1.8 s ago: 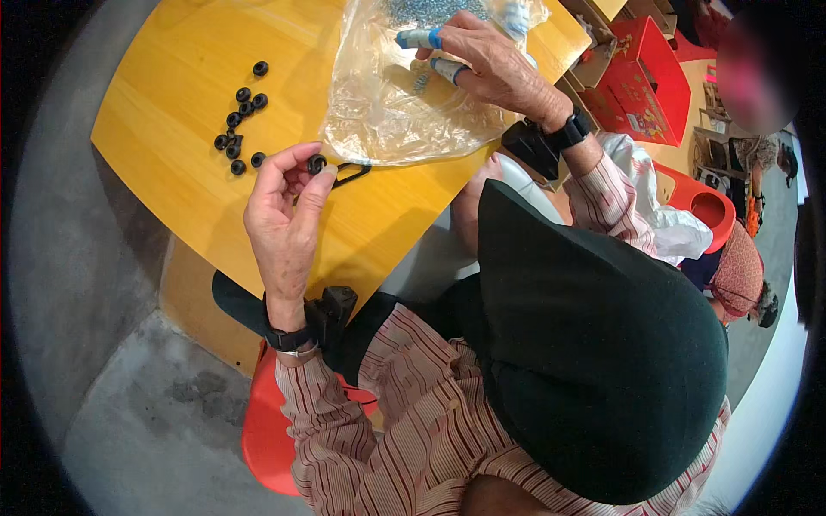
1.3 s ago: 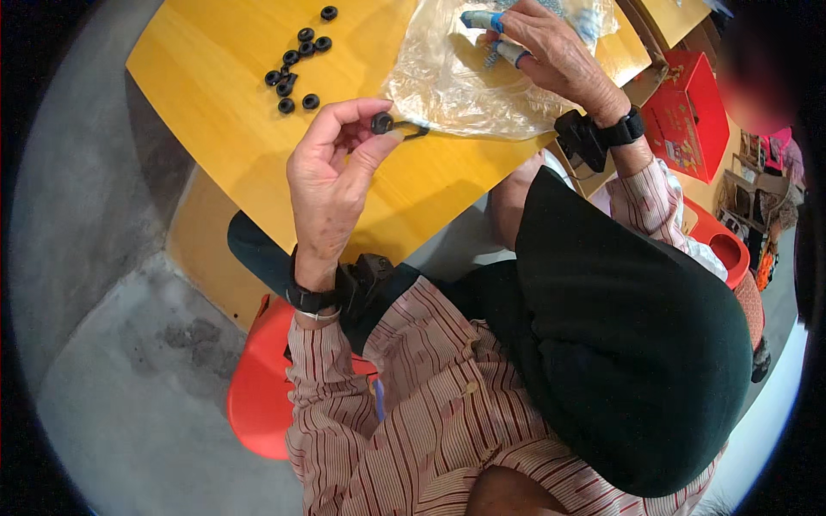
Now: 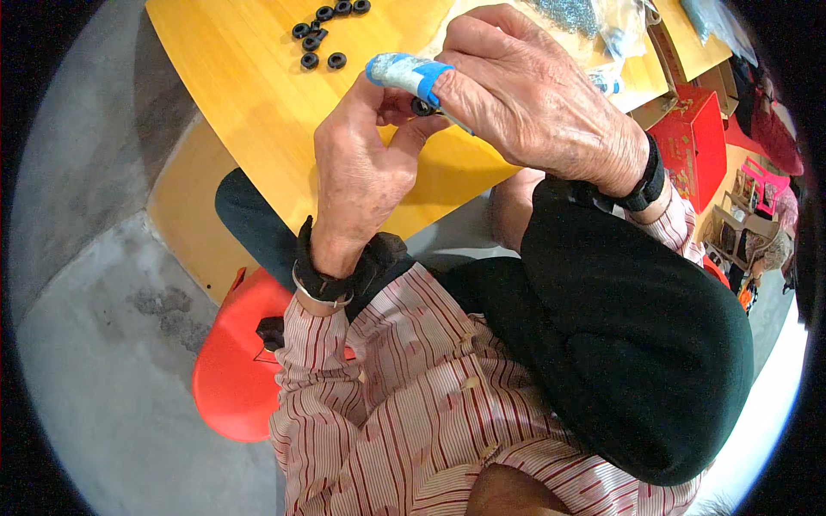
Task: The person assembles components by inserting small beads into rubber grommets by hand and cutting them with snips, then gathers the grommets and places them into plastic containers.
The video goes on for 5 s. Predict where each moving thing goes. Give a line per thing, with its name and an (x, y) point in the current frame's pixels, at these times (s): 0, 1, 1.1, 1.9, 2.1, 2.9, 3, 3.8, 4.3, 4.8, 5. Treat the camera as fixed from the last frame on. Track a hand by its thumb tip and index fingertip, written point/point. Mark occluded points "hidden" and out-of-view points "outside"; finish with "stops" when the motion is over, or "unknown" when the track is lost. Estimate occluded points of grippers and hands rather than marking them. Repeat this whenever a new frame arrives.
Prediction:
black rubber grommet: (422, 106) (383, 140) (380, 141) (358, 121) (316, 108) (314, 101) (320, 101) (365, 121) (370, 117) (375, 119) (378, 119)
black rubber grommet: (320, 35) (320, 35) (320, 35) (339, 69) (345, 79) (346, 105) (353, 106) (379, 111) stops
small bluish metal insert: (423, 106) (384, 137) (381, 138) (358, 120) (317, 105) (314, 99) (320, 98) hidden hidden hidden hidden
left hand: (438, 117)/(412, 93) (396, 150)/(384, 127) (394, 152)/(382, 129) (376, 130)/(355, 109) (337, 114)/(319, 95) (329, 109)/(312, 83) (334, 107)/(317, 81) (391, 131)/(359, 110) (380, 133)/(371, 104) (382, 132)/(376, 111) (381, 128)/(378, 112)
right hand: (444, 116)/(458, 89) (373, 13)/(361, 2) (367, 14)/(353, 3) (361, 34)/(339, 15) (363, 73)/(339, 41) (374, 109)/(337, 48) (373, 108)/(337, 50) (395, 108)/(360, 49) (399, 103)/(362, 45) (418, 93)/(368, 75) (425, 92)/(378, 80)

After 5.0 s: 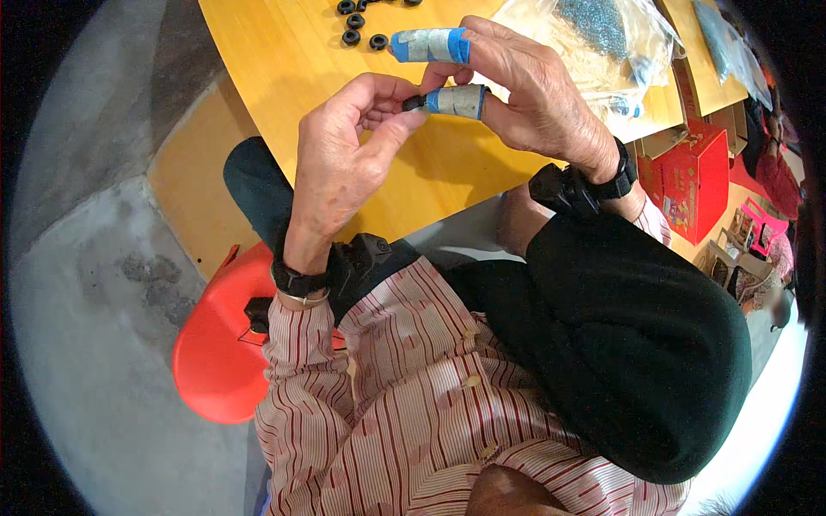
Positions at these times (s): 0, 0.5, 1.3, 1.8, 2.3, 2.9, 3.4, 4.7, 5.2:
black rubber grommet: (413, 103) (410, 104) (420, 108) (421, 97) (422, 107) (428, 102) (434, 110) (436, 113) (440, 116)
black rubber grommet: (422, 95) (420, 91) (417, 86) (431, 75) (426, 87) (432, 80) (435, 91) (440, 95) (444, 99)
left hand: (415, 113)/(413, 97) (413, 112)/(417, 91) (409, 102)/(416, 93) (389, 87)/(416, 90) (406, 104)/(417, 98) (404, 98)/(421, 91) (414, 106)/(428, 100) (463, 157)/(437, 59) (461, 164)/(457, 68)
right hand: (463, 85)/(424, 63) (463, 90)/(435, 80) (458, 107)/(444, 83) (447, 114)/(432, 59) (449, 121)/(440, 80) (446, 114)/(433, 65) (453, 124)/(441, 80) (439, 134)/(451, 87) (445, 140)/(453, 97)

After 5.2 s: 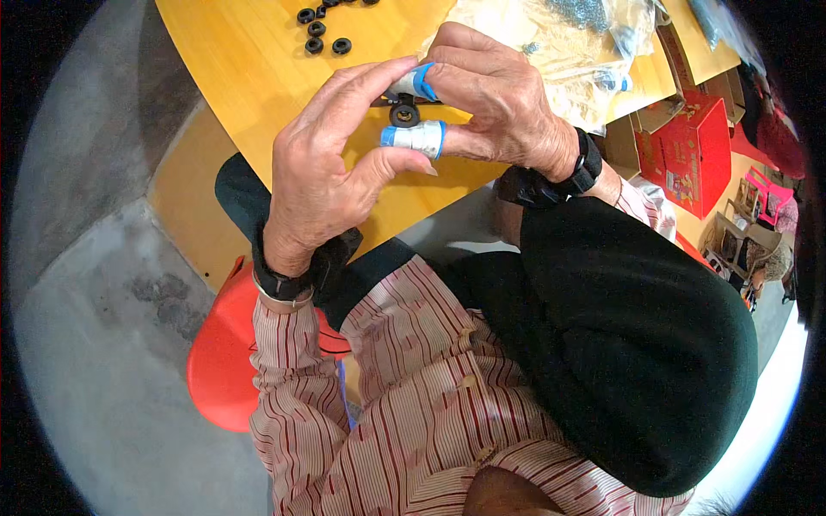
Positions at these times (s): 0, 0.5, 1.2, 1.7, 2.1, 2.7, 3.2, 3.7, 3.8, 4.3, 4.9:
left hand: (432, 162)/(413, 64) (434, 155)/(412, 68) (289, 32)/(290, 24) (317, 20)/(305, 12) (319, 23)/(312, 16) (342, 51)/(331, 54) (337, 74)/(334, 71) (346, 91)/(341, 84) (352, 91)/(347, 84) (357, 101)/(355, 95) (354, 112)/(356, 99)
right hand: (414, 139)/(415, 94) (414, 127)/(415, 88) (668, 109)/(677, 101) (635, 133)/(648, 116) (661, 102)/(672, 88) (559, 27)/(561, 21) (577, 36)/(578, 22) (571, 28)/(577, 12) (568, 23)/(574, 9) (562, 32)/(559, 18) (559, 51)/(556, 29)

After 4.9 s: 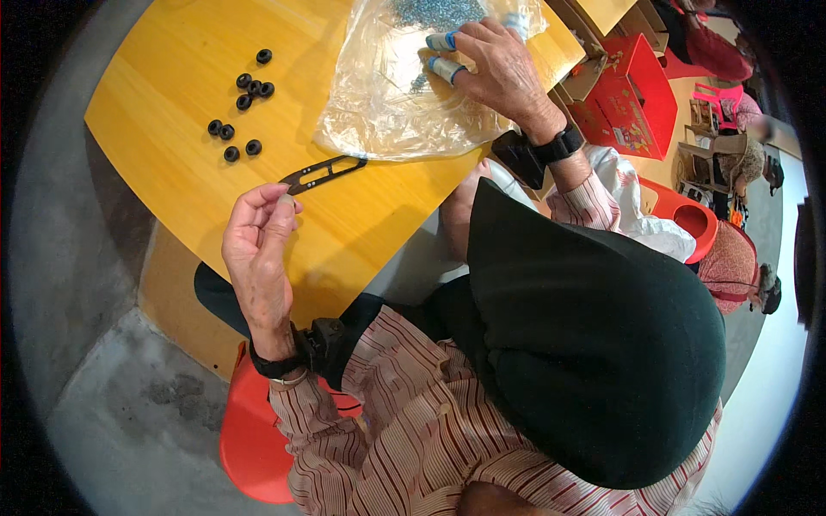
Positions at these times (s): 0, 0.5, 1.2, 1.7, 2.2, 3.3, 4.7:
black rubber grommet: hidden hidden hidden hidden (296, 168) hidden (301, 208)
black rubber grommet: (253, 147) (253, 147) (253, 147) (253, 147) (253, 147) (253, 147) (265, 178)
small bluish metal insert: hidden hidden (365, 112) (314, 147) hidden (339, 126) (340, 143)
left hand: (283, 201)/(282, 188) (291, 200)/(292, 186) (310, 167)/(310, 155) (309, 155)/(306, 147) (285, 160)/(283, 150) (325, 201)/(319, 194) (268, 190)/(254, 151)
right hand: (456, 65)/(446, 45) (444, 67)/(444, 55) (393, 114)/(379, 92) (370, 150)/(349, 133) (344, 159)/(336, 132) (358, 134)/(350, 114) (360, 147)/(347, 125)

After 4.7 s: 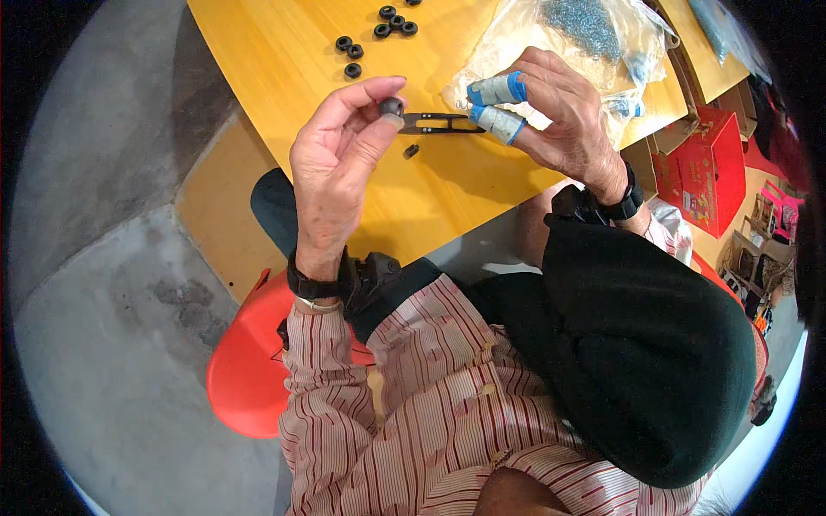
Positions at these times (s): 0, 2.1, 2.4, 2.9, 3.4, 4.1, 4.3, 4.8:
black rubber grommet: (410, 151) (410, 151) (410, 151) (400, 141) (390, 131) (389, 119) (391, 122) (418, 104)
black rubber grommet: (391, 108) (378, 137) (329, 142) (337, 143) (356, 128) (369, 101) (371, 102) (390, 103)
small bluish metal insert: (470, 106) (379, 134) (328, 142) (338, 139) (357, 126) (370, 97) (372, 98) (391, 98)
left hand: (390, 121)/(386, 79) (359, 143)/(386, 128) (315, 150)/(335, 129) (322, 151)/(336, 130) (347, 135)/(355, 119) (362, 110)/(364, 94) (364, 110)/(366, 94) (372, 106)/(392, 90)
right hand: (486, 117)/(483, 92) (474, 116)/(455, 97) (465, 134)/(441, 122) (422, 152)/(424, 143) (422, 140)/(427, 122) (428, 120)/(416, 90) (428, 125)/(406, 80) (442, 113)/(422, 51)

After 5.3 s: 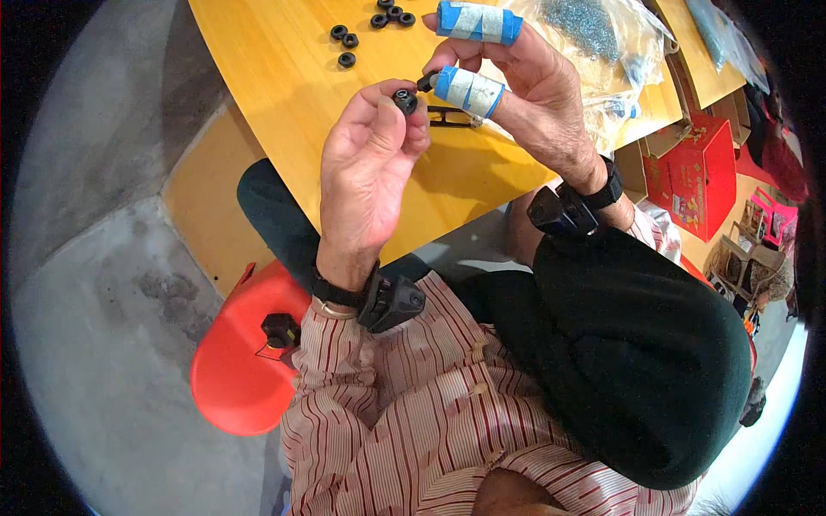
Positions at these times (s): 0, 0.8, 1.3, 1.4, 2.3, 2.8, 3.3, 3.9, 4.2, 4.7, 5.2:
black rubber grommet: (427, 81) (434, 93) (436, 100) (433, 103) (422, 110) (416, 104) (411, 99) (413, 103) (418, 111) (430, 114) (429, 118)
black rubber grommet: (404, 101) (418, 114) (427, 116) (424, 118) (416, 121) (422, 126) (415, 120) (418, 124) (419, 133) (430, 132) (428, 137)
small bluish metal insert: (404, 95) (420, 108) hidden hidden hidden hidden hidden hidden hidden hidden hidden
left hand: (384, 105)/(410, 87) (401, 115)/(421, 98) (406, 117)/(425, 102) (402, 117)/(423, 103) (415, 126)/(420, 108) (410, 128)/(422, 114) (393, 108)/(413, 100) (404, 115)/(417, 106) (402, 121)/(424, 114) (421, 125)/(432, 119) (418, 124)/(432, 117)
right hand: (452, 75)/(433, 7) (464, 85)/(438, 26) (458, 94)/(441, 61) (456, 92)/(441, 68) (458, 94)/(428, 70) (447, 112)/(400, 76) (445, 138)/(415, 72) (444, 140)/(419, 84) (446, 124)/(421, 66) (452, 108)/(421, 63) (446, 118)/(414, 66)

